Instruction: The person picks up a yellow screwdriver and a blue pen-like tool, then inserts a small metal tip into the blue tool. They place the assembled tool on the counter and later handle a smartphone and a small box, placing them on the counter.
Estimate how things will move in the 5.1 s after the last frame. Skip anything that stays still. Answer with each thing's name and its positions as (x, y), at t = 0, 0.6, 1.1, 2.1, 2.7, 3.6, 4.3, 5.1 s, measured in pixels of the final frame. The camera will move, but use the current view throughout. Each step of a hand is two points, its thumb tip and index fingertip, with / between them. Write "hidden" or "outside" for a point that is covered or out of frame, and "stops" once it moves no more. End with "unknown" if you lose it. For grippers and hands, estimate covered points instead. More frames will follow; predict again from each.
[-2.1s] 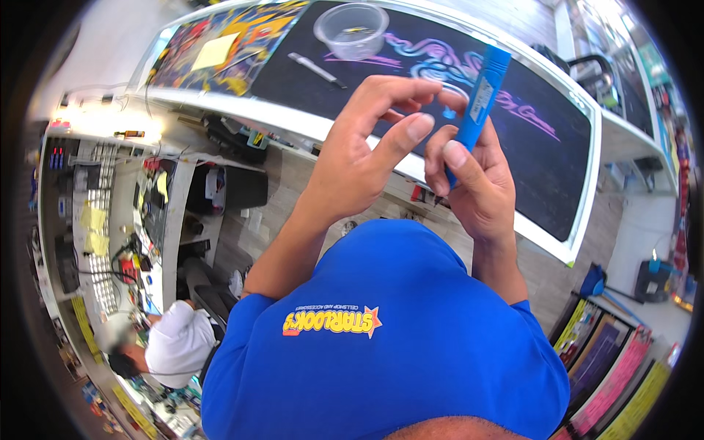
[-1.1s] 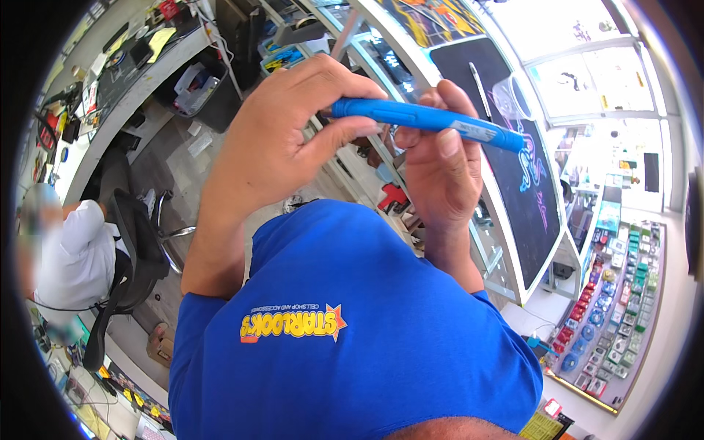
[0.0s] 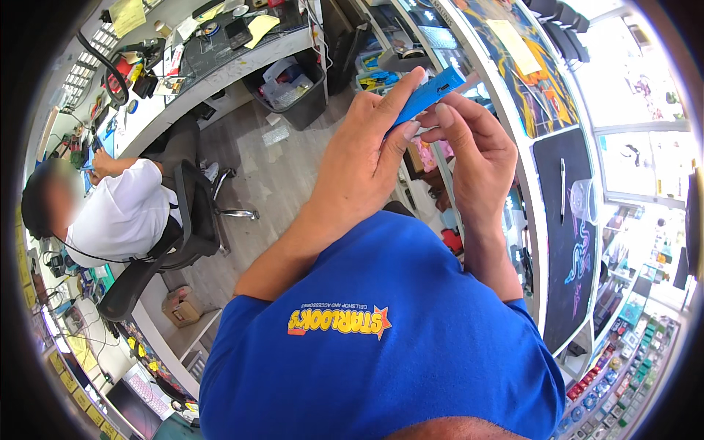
blue pen-like rotary tool: (418, 102) (398, 35) (353, 7) (261, 6) (251, 9) (233, 13) (211, 32) (204, 38)
left hand: (413, 130)/(418, 76) (399, 58)/(397, 12) (366, 16)/outside (246, 2)/outside (234, 4)/outside (218, 22)/outside (201, 37)/(228, 14) (209, 38)/(219, 15)
right hand: (443, 113)/(435, 95) (420, 30)/(414, 30) outside outside outside outside (334, 45)/(334, 31) (324, 65)/(325, 62)

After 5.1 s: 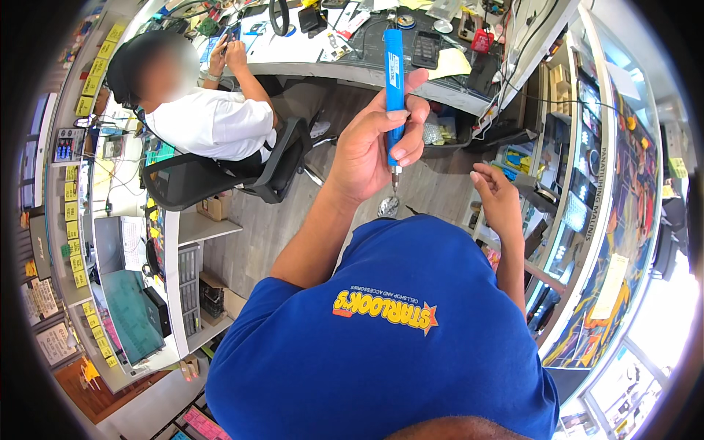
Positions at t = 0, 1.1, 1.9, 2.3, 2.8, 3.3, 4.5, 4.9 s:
blue pen-like rotary tool: (395, 101) (352, 126) (414, 40) (378, 29) (397, 45) (397, 41) hidden (401, 44)
slim silver craft knife: (539, 398) (539, 398) (539, 398) (539, 398) (539, 398) (539, 398) (590, 359) (509, 129)
left hand: (399, 115)/(426, 77) (376, 136)/(362, 102) (413, 47)/(408, 39) (381, 34)/(375, 29) (398, 51)/(393, 40) (397, 47)/(388, 32) (614, 307)/(612, 304) (494, 141)/(503, 150)
right hand: (475, 176)/(478, 168) (483, 162)/(483, 155) (462, 130)/(468, 128) (459, 129)/(466, 129) (443, 113)/(450, 114) (576, 303)/(574, 302) (576, 363)/(581, 361) (644, 215)/(646, 216)

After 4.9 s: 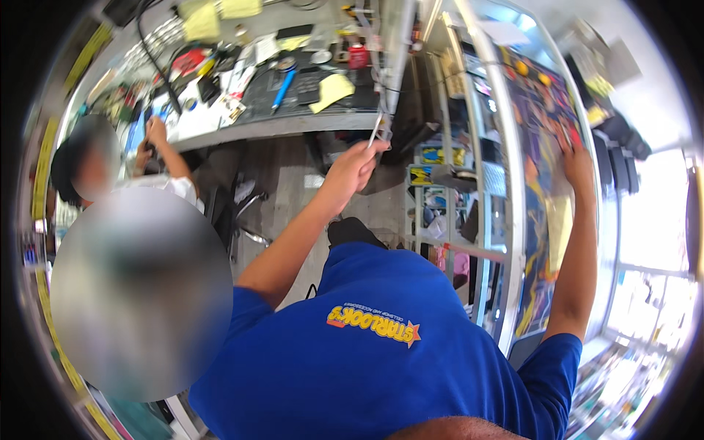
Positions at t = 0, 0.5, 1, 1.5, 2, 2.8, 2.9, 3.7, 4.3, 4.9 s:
slim silver craft knife: (374, 133) (278, 124) (269, 87) (266, 100) (281, 57) hidden hidden hidden hidden hidden
left hand: (370, 150)/(385, 153) (277, 138)/(287, 137) (266, 101)/(273, 101) (263, 116)/(270, 117) (286, 73)/(292, 71) (281, 140)/(281, 131) (276, 140)/(279, 134) (269, 211)/(263, 201) (209, 316)/(182, 296) (191, 385)/(179, 374)
right hand: (569, 141)/(573, 141) (543, 111)/(534, 106) (349, 23)/(352, 24) (389, 16)/(394, 18) (305, 43)/(303, 56) (384, 17)/(389, 18) (360, 25)/(363, 26) (235, 257)/(220, 251) (167, 300)/(181, 338) (231, 408)/(222, 413)

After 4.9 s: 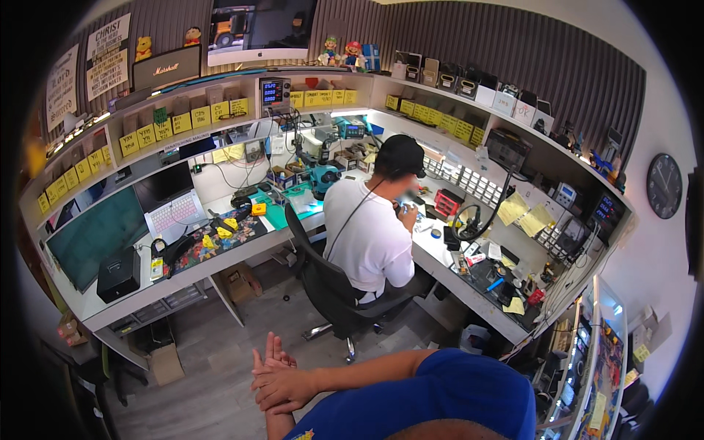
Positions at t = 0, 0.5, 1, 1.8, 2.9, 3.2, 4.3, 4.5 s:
left hand: (248, 351)/(268, 335) (261, 314)/(263, 302) (209, 337)/(211, 339) (188, 305)/(192, 305) (147, 316)/(152, 318) (128, 308)/(138, 304) unknown
right hand: (276, 412)/(249, 402) (253, 305)/(233, 325) (206, 270)/(200, 284) (165, 279)/(164, 282) (149, 311)/(156, 323) (137, 321)/(147, 337) unknown

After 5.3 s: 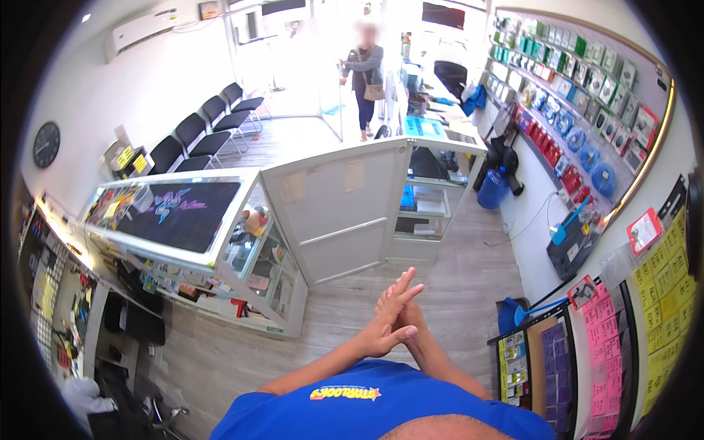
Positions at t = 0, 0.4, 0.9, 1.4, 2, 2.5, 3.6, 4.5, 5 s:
blue plastic clamps: hidden hidden (445, 99) (445, 99) (435, 106) (430, 92) (421, 90) (427, 85) (428, 87)
white paper sheet: hidden hidden hidden hidden hidden hidden (414, 94) (434, 100) (432, 85)
left hand: (417, 333)/(421, 287) (421, 264)/(421, 234) (460, 215)/(460, 213) (453, 135)/(449, 130) (434, 107)/(426, 101) (429, 90)/(422, 93) (422, 94)/(415, 87) (429, 89)/(421, 79) (433, 86)/(431, 86)
right hand: (399, 290)/(382, 287) (394, 238)/(374, 239) (473, 185)/(462, 188) (502, 178)/(499, 179) (505, 155)/(502, 157) (482, 126)/(480, 129) (410, 87)/(406, 85) (414, 81)/(411, 83) (429, 67)/(420, 69)

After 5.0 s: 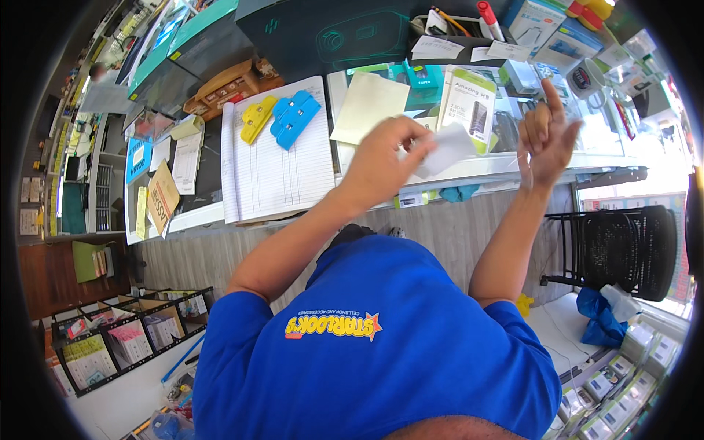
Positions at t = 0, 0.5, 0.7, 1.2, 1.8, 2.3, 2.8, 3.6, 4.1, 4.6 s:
blue plastic clamps: (295, 118) (295, 118) (295, 118) (295, 118) (301, 110) (193, 151) (138, 297) (99, 265) (96, 232) (90, 172)
yellow plastic clamp: (257, 118) (257, 118) (257, 118) (257, 118) (230, 156) (210, 189) (150, 309) (104, 272) (101, 238) (92, 180)
green and white flat box: (470, 108) (480, 106) (485, 112) (437, 146) (403, 143) (358, 147) (158, 271) (125, 243) (104, 200) (106, 152)
white paper sheet: (444, 150) (532, 213) (514, 216) (449, 219) hidden hidden (180, 277) (137, 252) (110, 206) (110, 156)
left hand: (436, 153)/(433, 144) (495, 138)/(473, 84) (484, 144)/(477, 91) (430, 160)/(414, 119) (311, 124)/(292, 101) (194, 155)/(202, 130) (136, 304)/(138, 282) (96, 267)/(99, 260) (95, 234)/(99, 230) (89, 175)/(94, 171)
right hand: (572, 117)/(538, 79) (540, 194)/(549, 163) (528, 181)/(522, 170) (445, 174)/(431, 157) (434, 134)/(427, 126) (389, 137)/(386, 126) (158, 261)/(165, 259) (127, 241)/(135, 244) (106, 197)/(111, 201) (107, 150)/(111, 152)

